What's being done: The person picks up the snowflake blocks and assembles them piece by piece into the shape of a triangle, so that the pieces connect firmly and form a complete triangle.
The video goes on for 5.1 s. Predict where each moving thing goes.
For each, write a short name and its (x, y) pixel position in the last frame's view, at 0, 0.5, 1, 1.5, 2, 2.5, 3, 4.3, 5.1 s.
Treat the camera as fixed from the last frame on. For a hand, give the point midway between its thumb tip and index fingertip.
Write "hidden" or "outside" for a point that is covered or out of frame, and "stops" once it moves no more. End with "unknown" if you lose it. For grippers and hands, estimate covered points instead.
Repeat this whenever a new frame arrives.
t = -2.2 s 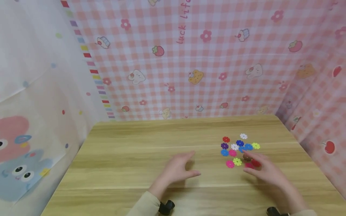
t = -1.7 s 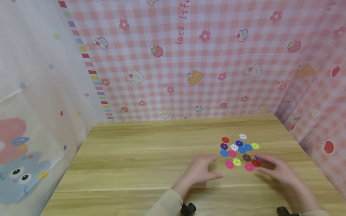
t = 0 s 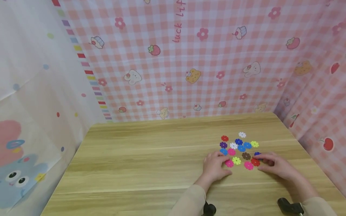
pink snowflake block: (230, 163) (230, 169) (229, 171) (229, 172) (226, 173) (215, 171) (201, 166) (191, 162) (188, 161)
red snowflake block: (256, 162) (256, 164) (257, 165) (258, 164) (259, 164) (252, 165) (227, 163) (197, 160) (194, 160)
left hand: (228, 162) (228, 166) (227, 169) (227, 169) (223, 168) (213, 166) (199, 161) (188, 156) (187, 156)
right hand: (251, 160) (252, 161) (253, 162) (255, 161) (255, 161) (248, 162) (225, 160) (198, 159) (195, 158)

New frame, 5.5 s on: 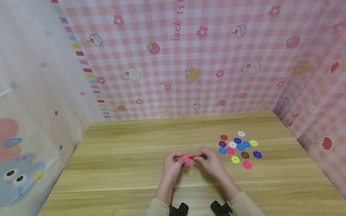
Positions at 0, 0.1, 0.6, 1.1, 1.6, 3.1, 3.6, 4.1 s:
pink snowflake block: (187, 159) (186, 159) (184, 155) (182, 158) (180, 158) stops
red snowflake block: (192, 157) (192, 157) (191, 155) (189, 156) (187, 157) stops
pink snowflake block: (247, 164) (247, 164) (247, 164) (247, 164) (247, 164) (247, 164) (248, 164) (237, 163)
right hand: (193, 156) (192, 156) (191, 153) (190, 154) (209, 153) (241, 162) (242, 161) (232, 160)

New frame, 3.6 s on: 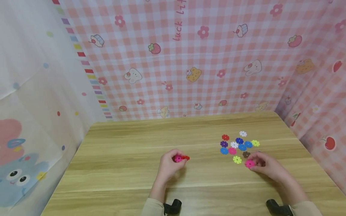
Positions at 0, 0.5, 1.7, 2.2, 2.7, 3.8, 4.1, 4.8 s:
pink snowflake block: (250, 164) (239, 163) (197, 158) (199, 159) (198, 159) (193, 159) stops
left hand: (184, 157) (186, 158) (187, 159) (190, 159) stops
right hand: (244, 161) (234, 160) (196, 156) (196, 157) (195, 157) (194, 156) (194, 157) (213, 152)

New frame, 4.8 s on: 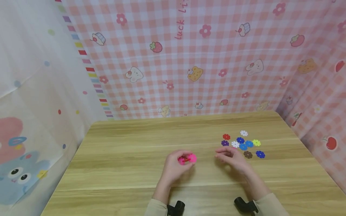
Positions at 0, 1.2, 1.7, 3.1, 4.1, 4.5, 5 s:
pink snowflake block: (182, 161) (179, 161) (179, 161) (181, 155) (180, 151) stops
red snowflake block: (187, 160) (184, 160) (185, 161) (186, 154) (186, 151) (185, 151) (183, 151)
pink snowflake block: (192, 158) (190, 159) (190, 159) (192, 154) (192, 151) (191, 151) (189, 150)
yellow snowflake block: (238, 159) (238, 159) (238, 159) (217, 151) (198, 150) (196, 150) (195, 149)
left hand: (192, 156) (190, 157) (190, 158) (192, 151) (191, 149) stops
right hand: (214, 152) (234, 156) (234, 156) (215, 147) (197, 147) stops

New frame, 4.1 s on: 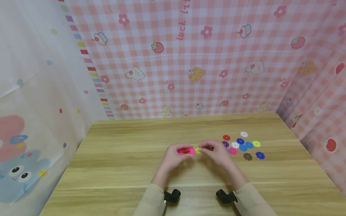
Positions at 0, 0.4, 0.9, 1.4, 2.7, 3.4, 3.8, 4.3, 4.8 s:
pink snowflake block: (181, 151) (180, 152) (178, 152) hidden (179, 150) (174, 142) (171, 144) stops
red snowflake block: (186, 151) (185, 152) (183, 151) (183, 150) (186, 149) (180, 143) (177, 145) stops
pink snowflake block: (192, 151) (191, 152) (189, 151) (189, 152) (192, 148) (186, 145) (184, 146) (181, 147) (181, 147)
yellow snowflake block: (198, 150) (196, 150) (195, 150) (195, 149) (198, 147) (193, 145) (190, 147) stops
left hand: (191, 149) (191, 149) (189, 148) (191, 148) (189, 144) (187, 142) (184, 144) stops
right hand: (197, 147) (196, 147) (195, 147) (195, 148) (200, 145) (194, 145) (213, 141) (242, 139) (244, 142)

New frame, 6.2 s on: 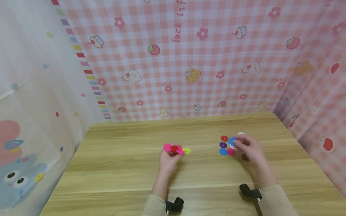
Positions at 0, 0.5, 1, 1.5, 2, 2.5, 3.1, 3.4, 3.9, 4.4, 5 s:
pink snowflake block: (168, 148) (167, 148) (170, 148) (171, 149) (172, 143) (184, 131) (185, 132) (185, 131) (184, 132) stops
red snowflake block: (175, 149) (174, 149) (176, 150) (177, 150) (177, 146) (186, 136) (186, 136) (186, 136) (185, 137) stops
pink snowflake block: (181, 150) (180, 151) (183, 152) (184, 152) (182, 149) (189, 141) (187, 142) (187, 142) (185, 142) stops
light blue snowflake block: (232, 141) (199, 153) (196, 154) (195, 154) (192, 158) (193, 152) (189, 153) (188, 153) (187, 153) (184, 154) (184, 156)
left hand: (181, 148) (182, 149) (183, 149) (184, 149) (183, 147) (187, 150) (188, 151) (188, 151) (187, 151) (183, 152) (183, 154)
right hand: (229, 139) (199, 150) (195, 150) (195, 150) (193, 153) (194, 151) (193, 152) (194, 151) (216, 146) (237, 146) (240, 154)

